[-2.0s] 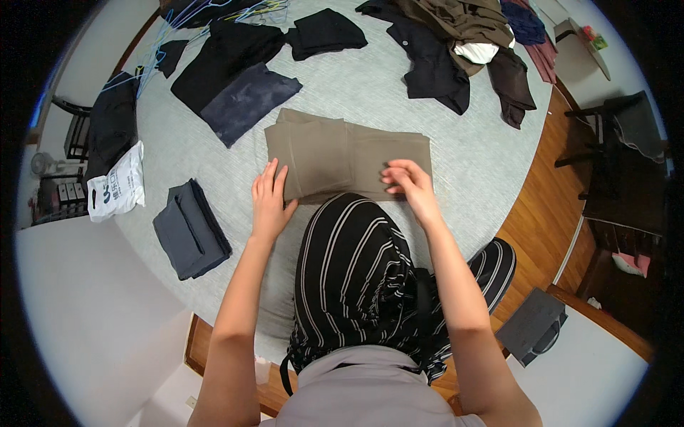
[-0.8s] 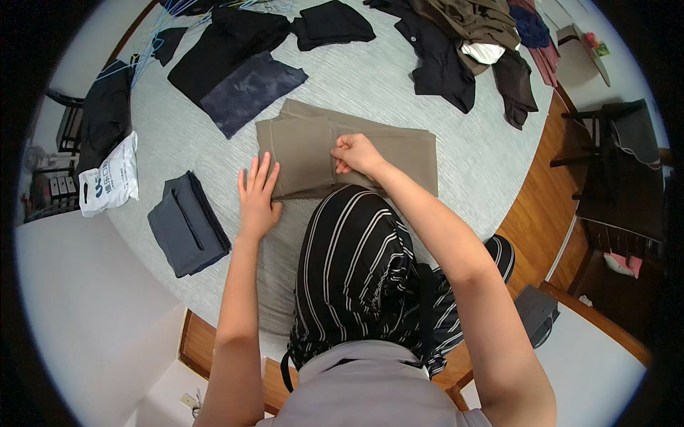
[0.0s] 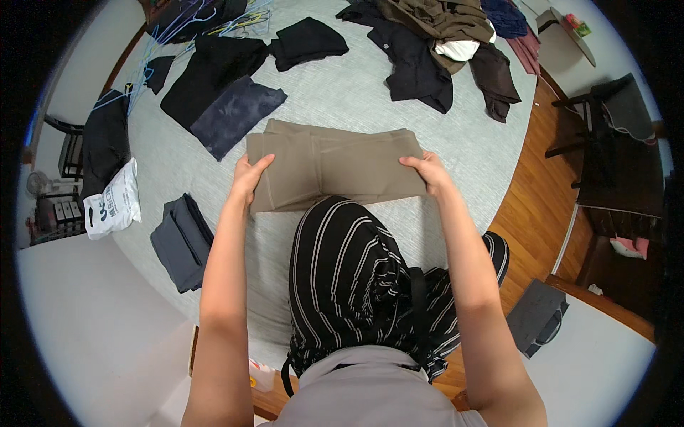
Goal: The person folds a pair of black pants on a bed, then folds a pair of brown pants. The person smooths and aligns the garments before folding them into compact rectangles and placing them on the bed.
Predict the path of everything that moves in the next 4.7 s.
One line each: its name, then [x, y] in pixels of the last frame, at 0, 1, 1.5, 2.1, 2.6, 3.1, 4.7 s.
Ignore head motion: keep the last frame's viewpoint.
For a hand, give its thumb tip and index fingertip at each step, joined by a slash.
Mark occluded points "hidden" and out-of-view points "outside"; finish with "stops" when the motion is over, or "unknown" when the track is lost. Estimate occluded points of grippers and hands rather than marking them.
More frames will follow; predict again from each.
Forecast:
brown pants: [337, 165] [394, 150] [379, 152] [379, 145] [380, 142] [401, 150] [397, 149]
left hand: [275, 153]/[268, 148] [376, 166]/[378, 152] [397, 139]/[392, 131] [368, 172]/[364, 149] [370, 188]/[364, 160] [393, 182]/[369, 155] [321, 176]/[314, 150]
right hand: [403, 157]/[403, 154] [458, 140]/[467, 139] [417, 163]/[433, 146] [421, 170]/[428, 166] [399, 174]/[418, 150] [492, 180]/[497, 180] [469, 187]/[473, 169]

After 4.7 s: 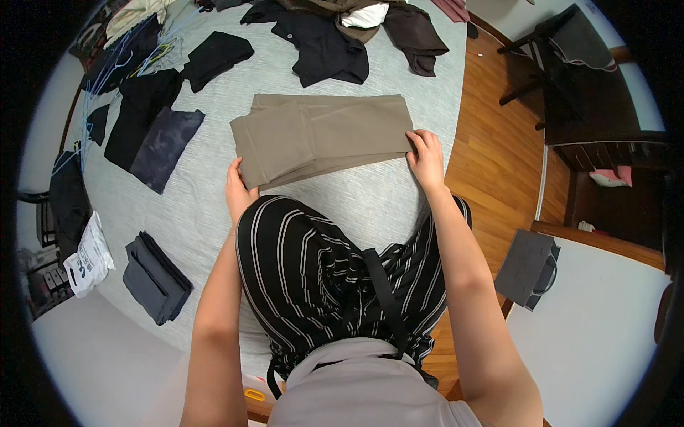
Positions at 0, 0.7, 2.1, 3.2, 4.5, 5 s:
brown pants: [323, 133] [322, 137] [301, 142] [267, 129] [249, 152] [251, 154]
left hand: [256, 181]/[243, 158] [247, 190]/[239, 159] [167, 197]/[166, 195] [136, 168]/[140, 168] [160, 265]/[143, 239] [171, 224]/[160, 226]
right hand: [412, 152]/[410, 132] [414, 152]/[416, 136] [500, 118]/[491, 112] [475, 73]/[457, 64] [370, 166]/[357, 151] [282, 164]/[281, 172]

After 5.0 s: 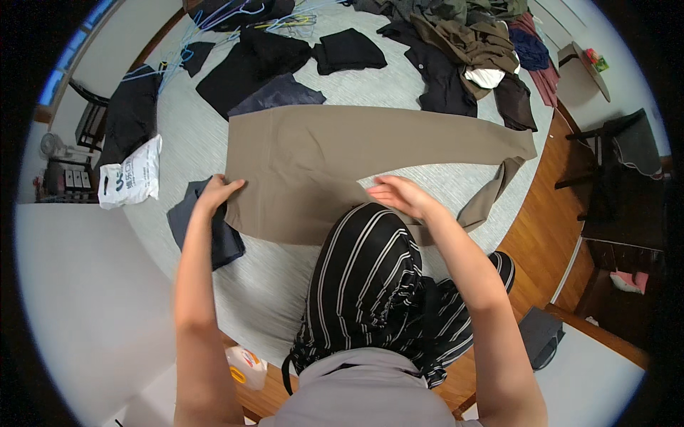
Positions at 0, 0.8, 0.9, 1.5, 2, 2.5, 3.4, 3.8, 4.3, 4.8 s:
brown pants: [353, 155] [349, 146] [350, 147] [346, 145] [476, 48] [390, 81] [377, 184] [368, 177] [380, 180] [408, 171]
left hand: [245, 183]/[227, 180] [223, 169]/[230, 168] [228, 175]/[236, 174] [191, 136]/[179, 125] unknown
right hand: [380, 176]/[373, 182] [335, 147]/[327, 149] [343, 153]/[337, 152] [400, 119]/[404, 110] [621, 133]/[638, 94] [449, 31]/[436, 4] [480, 224]/[490, 217] [482, 260]/[494, 258] [491, 218]/[498, 217] [551, 208]/[553, 211]

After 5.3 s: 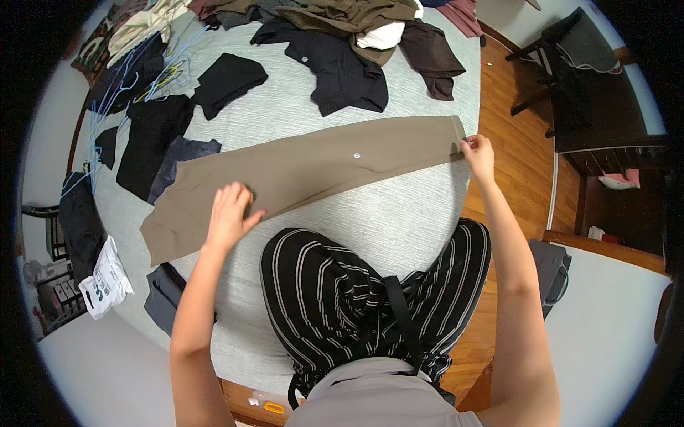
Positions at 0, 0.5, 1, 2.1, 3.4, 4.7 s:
brown pants: [299, 171] [296, 178] [269, 182] [280, 177] [293, 191] [301, 186]
left hand: [254, 211]/[246, 198] [244, 228]/[240, 224] [242, 231]/[238, 219] [170, 244]/[177, 233] [177, 254]/[171, 248] [276, 232]/[266, 208]
right hand: [461, 142]/[469, 140] [469, 141]/[471, 147] [456, 136]/[463, 139] [493, 110]/[491, 109] [489, 114]/[484, 111] [315, 197]/[309, 172]

